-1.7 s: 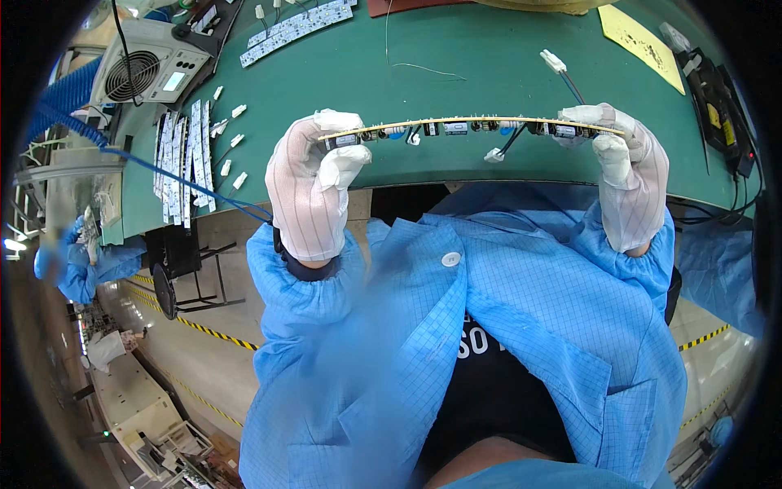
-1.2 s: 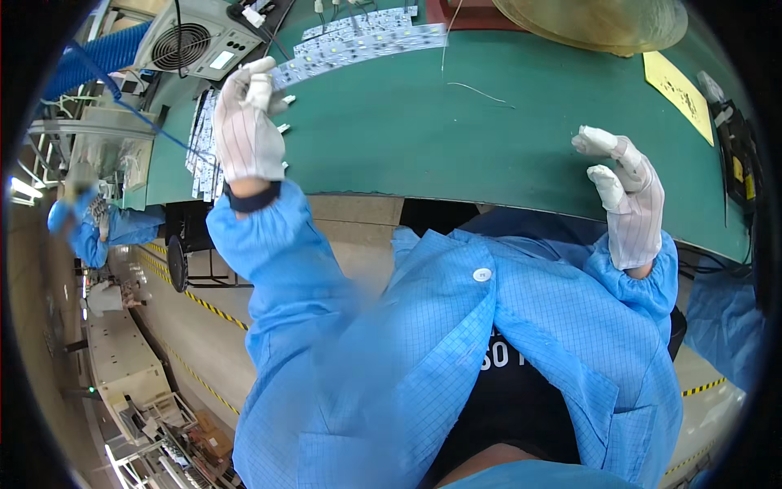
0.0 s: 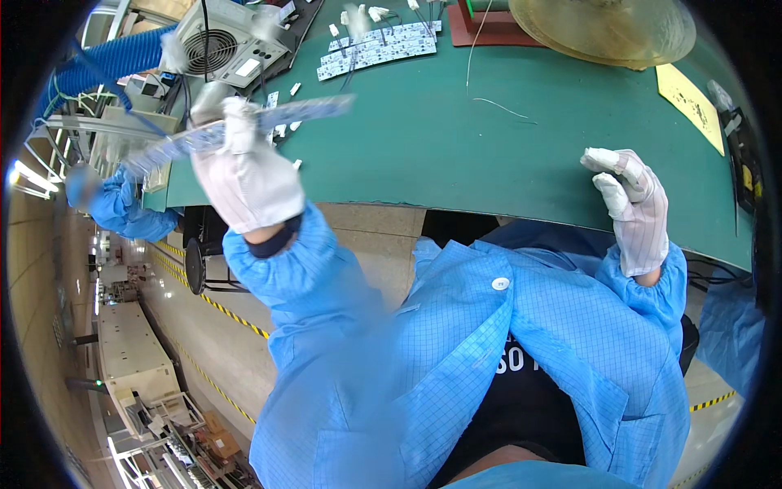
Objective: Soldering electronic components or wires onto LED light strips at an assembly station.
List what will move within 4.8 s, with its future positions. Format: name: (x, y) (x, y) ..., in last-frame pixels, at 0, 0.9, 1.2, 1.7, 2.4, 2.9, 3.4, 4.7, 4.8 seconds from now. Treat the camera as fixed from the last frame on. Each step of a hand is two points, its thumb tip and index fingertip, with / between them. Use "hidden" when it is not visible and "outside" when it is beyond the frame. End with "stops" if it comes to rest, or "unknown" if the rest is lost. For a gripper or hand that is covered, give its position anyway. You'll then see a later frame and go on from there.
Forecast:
white LED strip board with wires: (235, 127) (506, 150) (508, 149) (511, 155) (519, 158) (511, 164) (505, 158) (371, 67) (371, 67)
left hand: (233, 104)/(226, 88) (484, 121)/(513, 111) (519, 167)/(516, 121) (453, 182)/(409, 122) (460, 193)/(421, 126) (458, 179)/(423, 128) (458, 173)/(418, 116) (279, 124)/(264, 130) (279, 129)/(263, 129)
right hand: (595, 181)/(594, 154) (582, 201)/(597, 155) (586, 199)/(596, 156) (594, 193)/(597, 149) (596, 193)/(598, 147) (586, 198)/(595, 157) (579, 200)/(589, 153) (580, 182)/(587, 154) (580, 182)/(586, 154)

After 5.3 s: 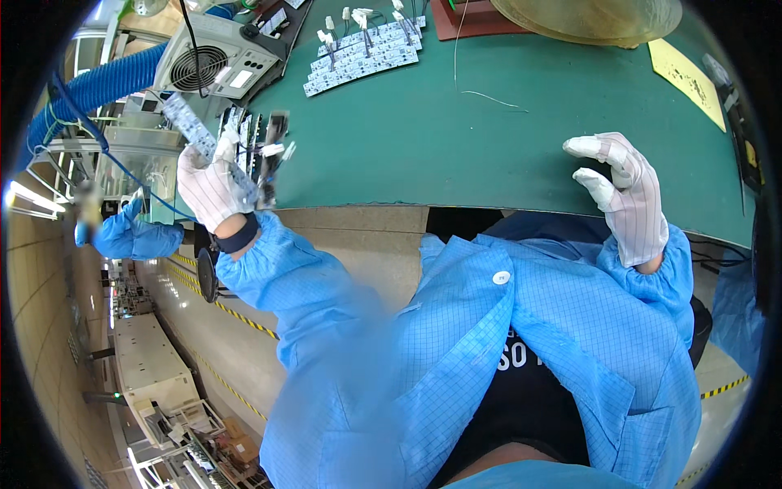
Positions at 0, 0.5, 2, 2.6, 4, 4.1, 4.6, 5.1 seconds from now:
white LED strip board with wires: (210, 149) (161, 201) (508, 148) (514, 145) (524, 172) (526, 173) (514, 161) (506, 163)
white LED strip board with wires: (272, 159) (315, 162) (315, 162) (275, 144) (276, 159) stops
left hand: (234, 138)/(207, 139) (168, 171)/(173, 160) (350, 166)/(330, 150) (268, 184)/(268, 177) (481, 224)/(431, 160) (478, 226)/(429, 162) (433, 182)/(408, 139) (453, 181)/(414, 135)
right hand: (577, 173)/(577, 148) (575, 174)/(576, 143) (591, 195)/(601, 153) (594, 196)/(602, 149) (604, 183)/(596, 138) (603, 181)/(595, 137) (594, 187)/(601, 143) (592, 190)/(595, 143)

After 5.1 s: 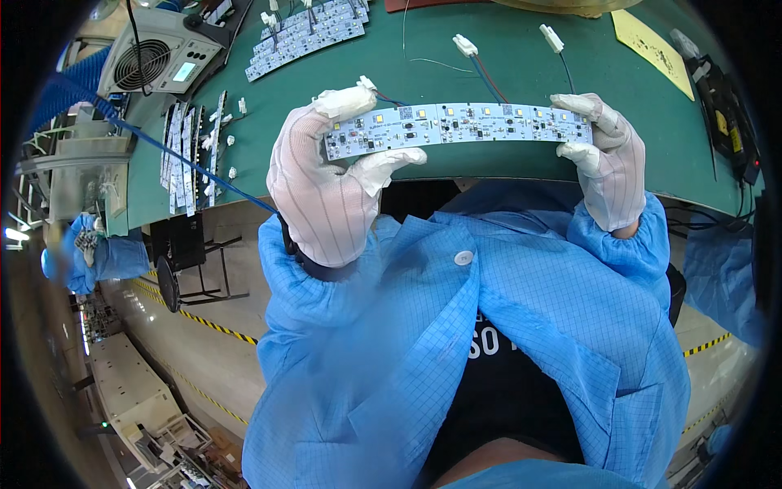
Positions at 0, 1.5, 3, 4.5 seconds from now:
white LED strip board with wires: (459, 123) (292, 51) (396, 86) (412, 79)
left hand: (401, 148)/(354, 98) (204, 156)/(190, 131) (332, 130)/(306, 93) (378, 124)/(346, 92)
right hand: (555, 149)/(556, 101) (535, 104)/(528, 66) unknown

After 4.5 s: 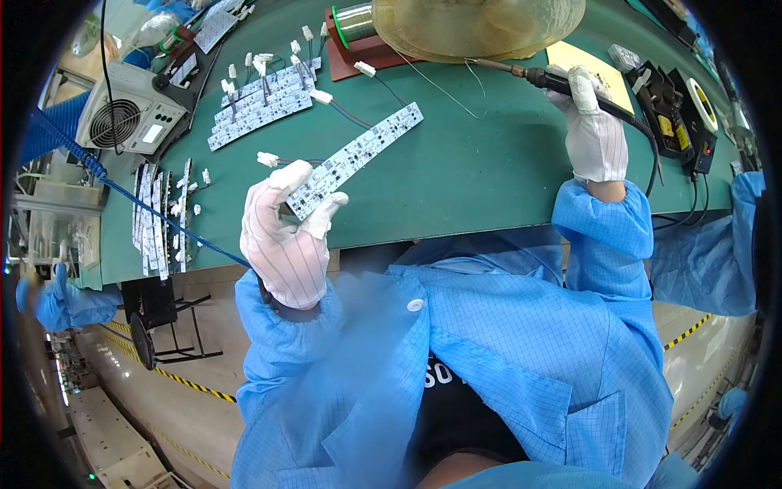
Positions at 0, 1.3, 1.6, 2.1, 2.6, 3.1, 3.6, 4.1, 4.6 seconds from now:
white LED strip board with wires: (357, 153) (355, 158) (357, 156) (356, 165) (357, 167) (355, 166) (303, 154) (263, 128) hidden
stack of white LED strip boards: (263, 97) (263, 97) (263, 97) (263, 97) (263, 97) (263, 97) (263, 97) (263, 97) (280, 46)
soldering iron with black handle: (560, 84) (558, 87) (573, 86) (473, 174) (460, 182) (454, 190) (532, 129) (548, 119) (546, 126)
left hand: (329, 197)/(299, 172) (334, 200)/(300, 175) (348, 197)/(305, 175) (348, 203)/(306, 181) (350, 204)/(307, 184) (357, 204)/(309, 185) (255, 195)/(252, 178) (240, 147)/(214, 136) (276, 65)/(258, 59)
right hand: (572, 91)/(557, 70) (575, 90)/(560, 76) (596, 93)/(568, 79) (498, 193)/(486, 156) (481, 204)/(470, 164) (465, 216)/(465, 180) (550, 152)/(548, 125) (567, 135)/(560, 116) (557, 145)/(553, 125)

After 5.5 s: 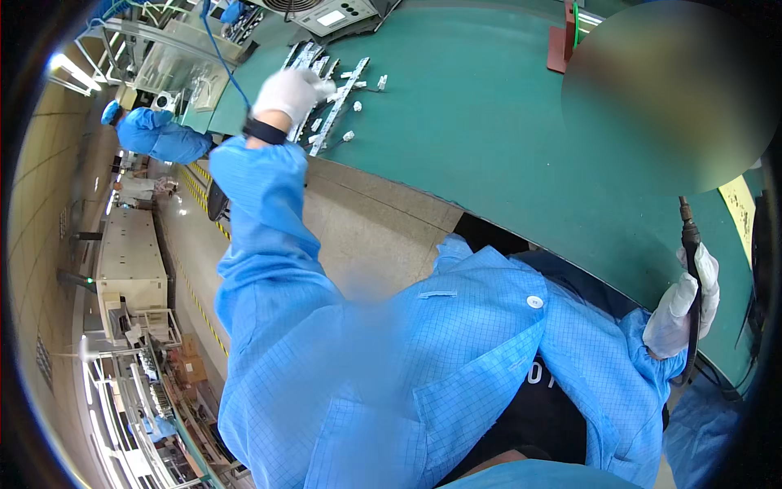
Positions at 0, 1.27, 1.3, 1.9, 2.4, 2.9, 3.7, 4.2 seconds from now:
white LED strip board with wires: (338, 105) (582, 219) (577, 225) (568, 217) (535, 207) (554, 211) (545, 202) (544, 204)
soldering iron with black handle: (692, 244) (686, 231) (682, 234) (683, 234) (674, 229) (686, 224) (690, 235) (685, 233)
left hand: (334, 88)/(315, 83) (574, 283)/(596, 140) (581, 291)/(604, 147) (532, 239)/(536, 161) (550, 218)/(555, 189) (504, 218)/(484, 152) (462, 181)/(446, 144) (461, 189)/(447, 144)
right hand: (688, 280)/(694, 254) (637, 274)/(687, 243) (633, 278)/(683, 247) (631, 269)/(677, 250) (624, 271)/(668, 249) (640, 263)/(681, 243) (636, 278)/(691, 251) (632, 274)/(687, 249)

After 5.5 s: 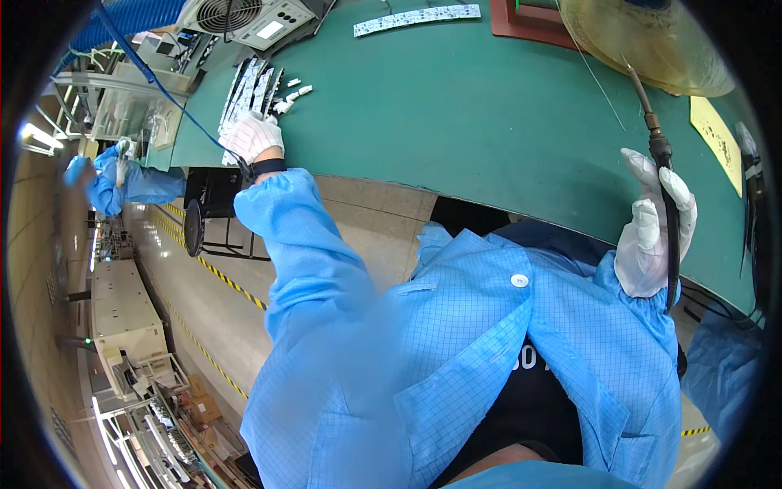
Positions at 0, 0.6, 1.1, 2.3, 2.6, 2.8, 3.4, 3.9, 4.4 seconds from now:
white LED strip board with wires: hidden (209, 92) (522, 114) (533, 153) (510, 139) (501, 132) (507, 129) (518, 135) (531, 137)
soldering iron with black handle: (661, 154) (661, 157) (674, 159) (682, 176) (674, 164) (682, 184) (641, 162) (643, 156) (667, 155)
left hand: (273, 112)/(259, 113) (241, 64)/(235, 54) (493, 81)/(521, 89) (526, 133)/(537, 138) (519, 138)/(515, 124) (514, 134)/(507, 119) (522, 130)/(513, 116) (534, 137)/(535, 116) (490, 174)/(494, 174)
right hand: (641, 206)/(663, 171) (639, 204)/(658, 176) (607, 229)/(670, 175) (637, 191)/(661, 183) (642, 191)/(665, 174) (641, 212)/(668, 197) (586, 207)/(614, 177) (593, 198)/(619, 170) (619, 198)/(655, 172)

